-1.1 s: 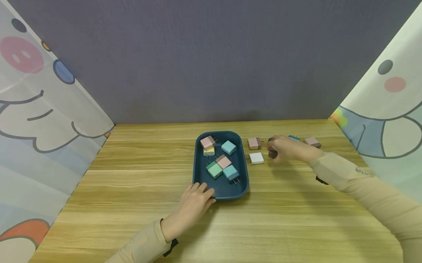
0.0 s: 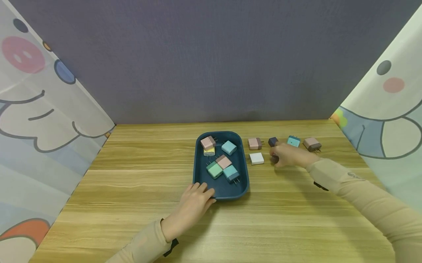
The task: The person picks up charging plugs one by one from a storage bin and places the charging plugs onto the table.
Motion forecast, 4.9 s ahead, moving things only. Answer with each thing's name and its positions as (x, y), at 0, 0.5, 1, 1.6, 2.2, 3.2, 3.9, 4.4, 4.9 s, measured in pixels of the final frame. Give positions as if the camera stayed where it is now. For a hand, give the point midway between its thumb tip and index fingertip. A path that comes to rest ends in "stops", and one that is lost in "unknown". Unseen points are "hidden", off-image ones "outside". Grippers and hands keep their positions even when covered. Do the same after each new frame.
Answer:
right hand: (276, 164) (276, 165) (276, 165) (275, 165) (273, 163) (269, 152) (262, 147) (251, 146) (240, 146)

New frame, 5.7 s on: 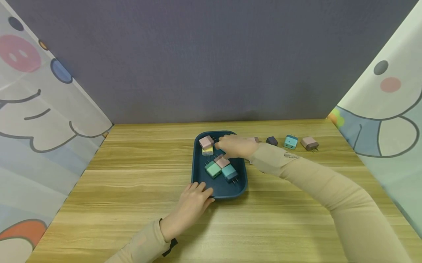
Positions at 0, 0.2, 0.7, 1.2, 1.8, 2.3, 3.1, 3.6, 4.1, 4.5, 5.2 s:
green charging plug: (213, 169) (213, 169) (213, 169) (213, 169) (212, 172) (212, 172) (211, 171) (213, 165) (220, 159) (228, 157) (245, 153)
right hand: (221, 156) (216, 159) (210, 169) (208, 173) (206, 173) (206, 173) (204, 171) (208, 166) (216, 159) (227, 156) (244, 152)

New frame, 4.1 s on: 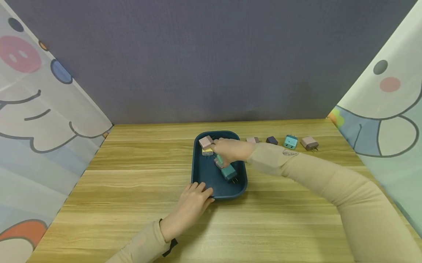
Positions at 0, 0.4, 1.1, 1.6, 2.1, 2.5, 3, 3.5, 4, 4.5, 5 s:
green charging plug: (220, 159) (228, 157) (244, 153) (259, 150) (271, 150) (278, 150) (285, 151) (289, 156) (291, 157) stops
right hand: (216, 159) (227, 156) (244, 152) (261, 150) (273, 150) (281, 149) (289, 152) (292, 156) (294, 157) stops

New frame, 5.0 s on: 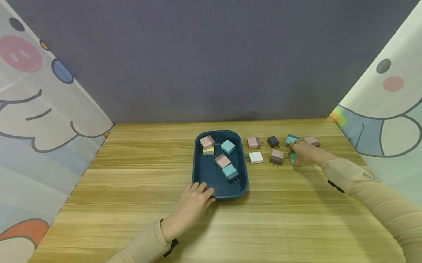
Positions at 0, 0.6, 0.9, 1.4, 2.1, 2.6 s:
right hand: (296, 160) (295, 160) (295, 159) (291, 152) (281, 140) (269, 137)

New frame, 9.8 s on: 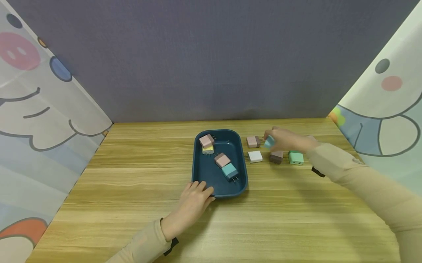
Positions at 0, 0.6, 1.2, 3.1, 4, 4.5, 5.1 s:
light blue charging plug: (270, 142) (286, 143) (301, 147) (320, 158) (320, 159) (322, 160) (323, 162)
right hand: (270, 146) (286, 146) (302, 149) (324, 162) (324, 163) (324, 162) (317, 151)

